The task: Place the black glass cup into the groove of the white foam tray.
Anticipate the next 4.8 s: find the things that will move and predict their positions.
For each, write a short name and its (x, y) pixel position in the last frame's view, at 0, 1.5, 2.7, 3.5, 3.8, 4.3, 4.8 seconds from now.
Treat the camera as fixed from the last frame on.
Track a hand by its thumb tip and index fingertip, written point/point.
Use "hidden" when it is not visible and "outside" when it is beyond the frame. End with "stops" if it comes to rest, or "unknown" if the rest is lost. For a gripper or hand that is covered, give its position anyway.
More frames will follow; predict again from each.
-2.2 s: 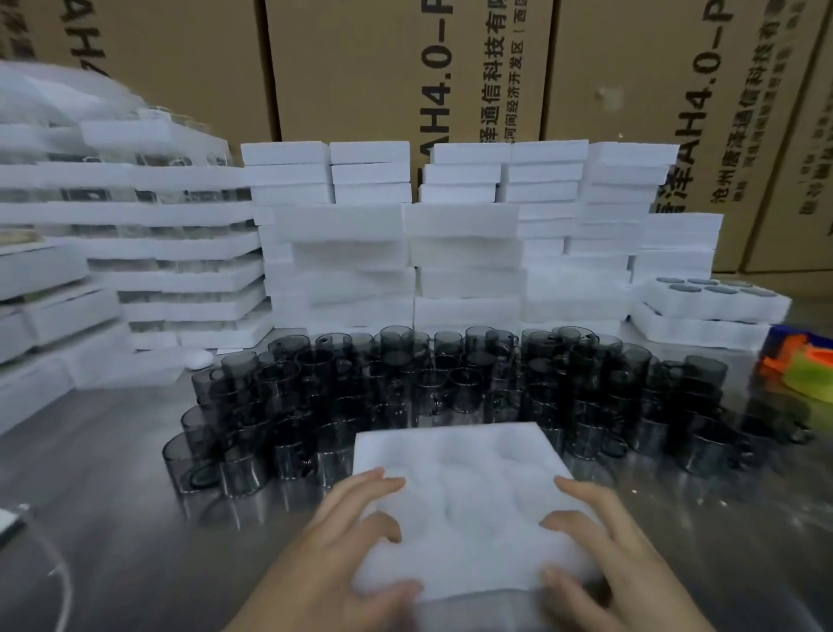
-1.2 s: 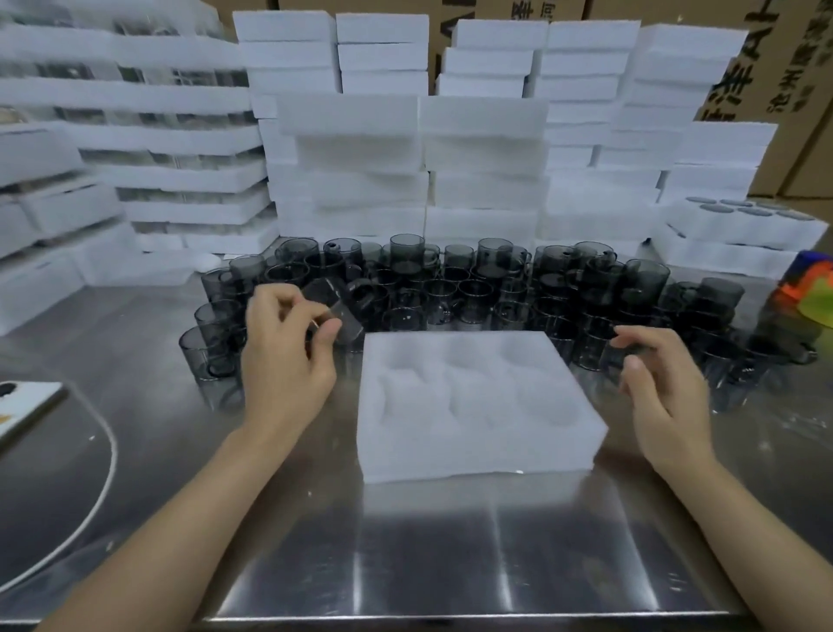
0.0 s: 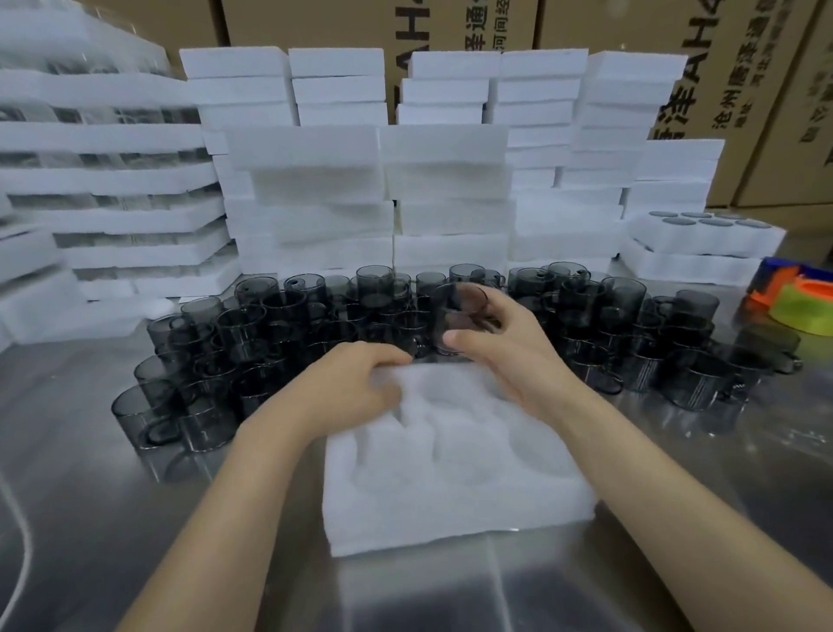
black glass cup: (461, 317) (364, 384) (374, 398) stops
black glass cup: hidden hidden hidden hidden (574, 339) (438, 329) (420, 341)
left hand: (391, 386)/(418, 363) (353, 348)/(369, 352) (340, 373)/(352, 368) (354, 325)/(362, 342) (408, 332)/(437, 334) (414, 307)/(453, 320) (435, 339)/(419, 307)
right hand: (443, 337)/(453, 287) (380, 384)/(377, 350) (383, 409)/(372, 393) (538, 366)/(544, 364) (542, 366)/(545, 363) (455, 344)/(452, 342) (423, 369)/(432, 304)

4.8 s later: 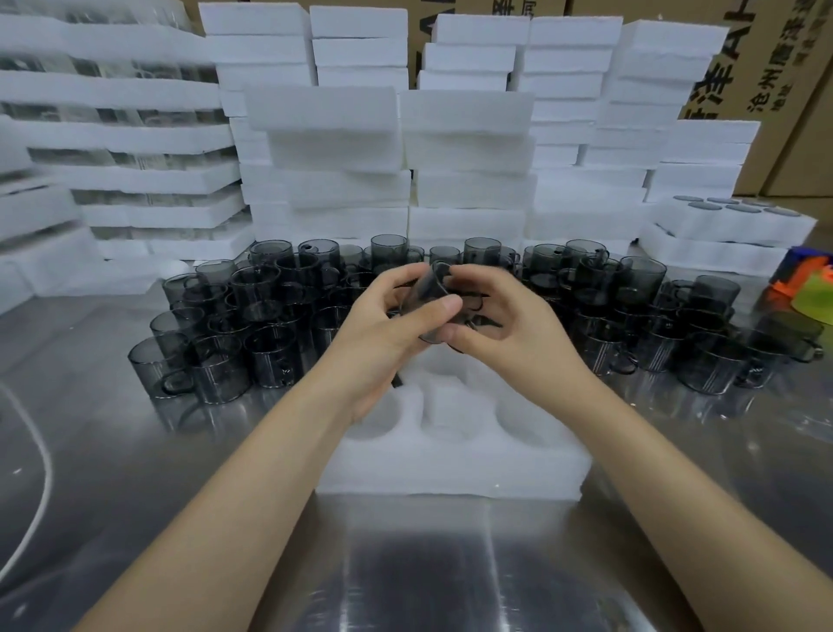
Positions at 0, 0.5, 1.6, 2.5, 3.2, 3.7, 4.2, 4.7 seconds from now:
black glass cup: (435, 302) (432, 342) (441, 348) (445, 356) (448, 349) stops
black glass cup: (601, 347) (601, 347) (601, 347) (601, 347) (598, 319) (596, 299) (450, 325) (428, 318)
left hand: (451, 299)/(435, 271) (427, 304)/(441, 296) (437, 317)/(454, 316) (431, 337)/(435, 348) (431, 333)/(448, 331) (433, 334)/(450, 335) (480, 361)/(460, 285) (465, 348)/(430, 284)
right hand: (436, 330)/(449, 266) (432, 355)/(434, 288) (431, 345)/(450, 344) (453, 358)/(436, 330) (547, 299)/(546, 306) (567, 291)/(574, 299) (439, 344)/(444, 308) (441, 338)/(442, 274)

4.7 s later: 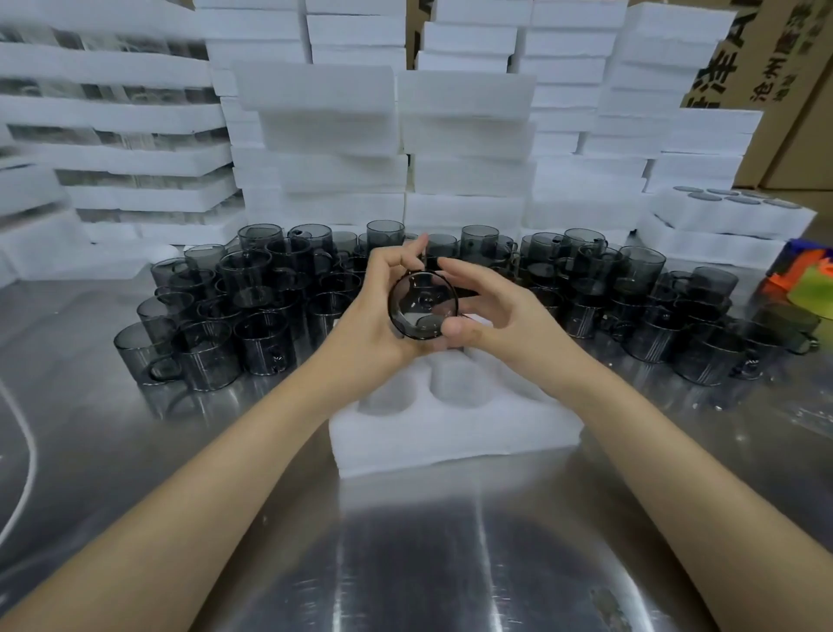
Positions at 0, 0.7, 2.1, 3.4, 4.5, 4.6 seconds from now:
black glass cup: (423, 304) (450, 278) (501, 315) (518, 337) (494, 311) (494, 311)
left hand: (461, 336)/(426, 270) (435, 302)/(438, 262) (419, 309)/(442, 305) (352, 335)/(371, 335) (375, 293)/(392, 266) (376, 297)/(396, 270)
right hand: (436, 325)/(438, 260) (449, 305)/(463, 239) (491, 328)/(494, 288) (496, 334)/(543, 355) (493, 346)/(490, 317) (493, 341)/(492, 315)

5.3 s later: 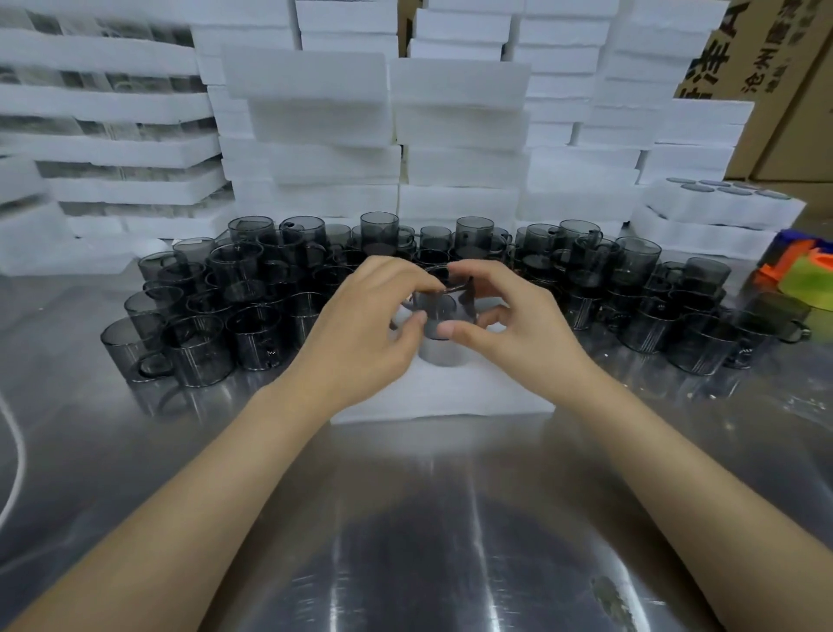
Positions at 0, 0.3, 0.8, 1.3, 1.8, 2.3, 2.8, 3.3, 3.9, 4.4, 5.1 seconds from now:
black glass cup: (442, 300) (442, 314) (457, 293) (438, 297) (428, 334) (407, 310) (384, 331) (372, 335) (374, 340) stops
left hand: (423, 310)/(442, 286) (448, 325)/(451, 301) (285, 270)/(303, 238) (440, 295)/(427, 288) (406, 313)/(436, 307) (440, 300)/(430, 261) (420, 304)/(393, 304) (370, 271)/(332, 302) (336, 317)/(321, 347) (338, 303)/(345, 300) (342, 325)/(363, 317)
right hand: (438, 326)/(445, 262) (430, 338)/(437, 269) (440, 326)/(461, 250) (437, 334)/(444, 258) (443, 296)/(432, 254) (440, 301)/(451, 307) (440, 316)/(423, 313) (374, 371)/(382, 289) (380, 359)/(366, 312) (387, 360)/(370, 322) (363, 363)/(400, 362)

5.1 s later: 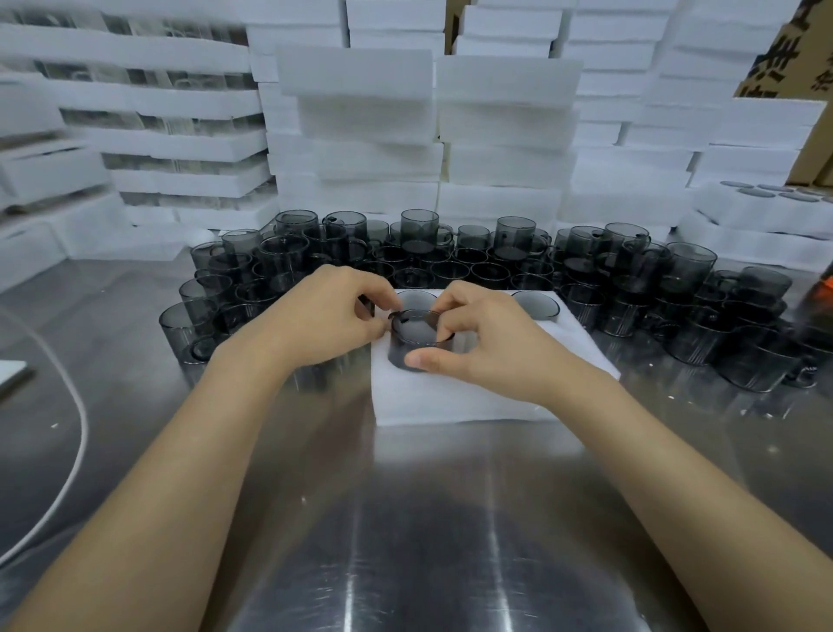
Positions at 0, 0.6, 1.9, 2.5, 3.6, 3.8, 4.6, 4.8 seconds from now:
black glass cup: (420, 339) (419, 350) (448, 349) stops
black glass cup: hidden hidden (366, 245) (494, 280) (497, 333) (496, 332) (493, 344) (497, 344)
left hand: (384, 319)/(404, 312) (370, 308)/(392, 330) (353, 246)/(360, 186) (470, 312)/(462, 230) (421, 285)/(439, 302) (430, 289)/(447, 305) (452, 321)/(462, 313) (492, 325)/(482, 316)
right hand: (404, 358)/(441, 359) (415, 362)/(415, 335) (454, 308)/(439, 289) (463, 311)/(493, 241) (456, 353)/(468, 301) (454, 349)/(468, 299) (488, 323)/(458, 317) (486, 323)/(460, 320)

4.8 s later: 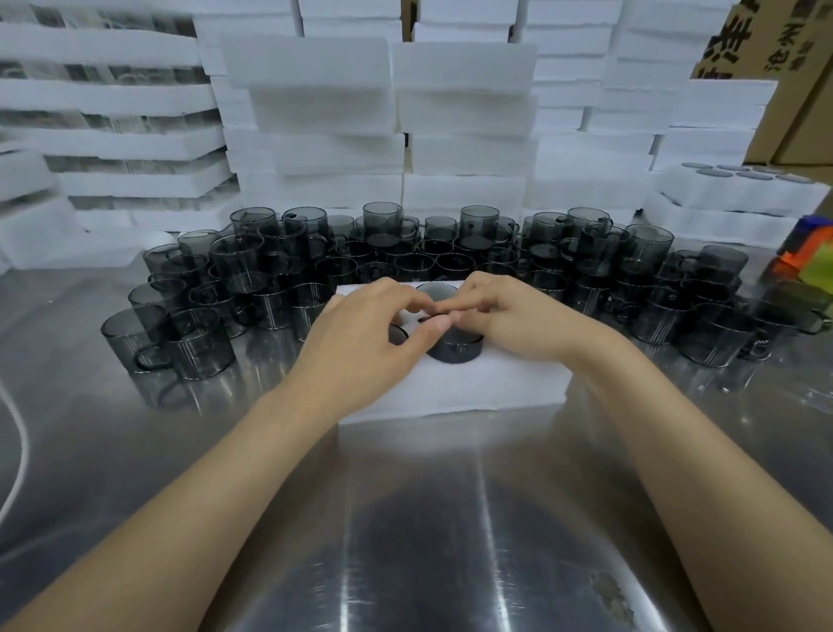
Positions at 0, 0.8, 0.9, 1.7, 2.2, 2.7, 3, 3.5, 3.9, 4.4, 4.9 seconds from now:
black glass cup: hidden (548, 291) (551, 291) (474, 237) (497, 237) (528, 290) (529, 320) (522, 325) (527, 328) (523, 337) (525, 337)
left hand: (448, 316)/(441, 307) (443, 331)/(448, 315) (451, 335)/(448, 314) (449, 315)/(409, 215) (453, 338)/(435, 239) (447, 319)/(440, 253) (436, 303)/(440, 260) (363, 275)/(364, 256) (363, 286)/(372, 268) (356, 292)/(356, 263) (349, 299)/(324, 289)
right hand: (447, 314)/(420, 313) (564, 284)/(549, 274) (545, 284)/(535, 278) (480, 275)/(493, 251) (510, 215)/(481, 226) (511, 271)/(510, 274) (512, 327)/(508, 299) (519, 295)/(516, 309) (504, 295)/(511, 323) (498, 312)/(517, 302) (494, 310)/(496, 339)

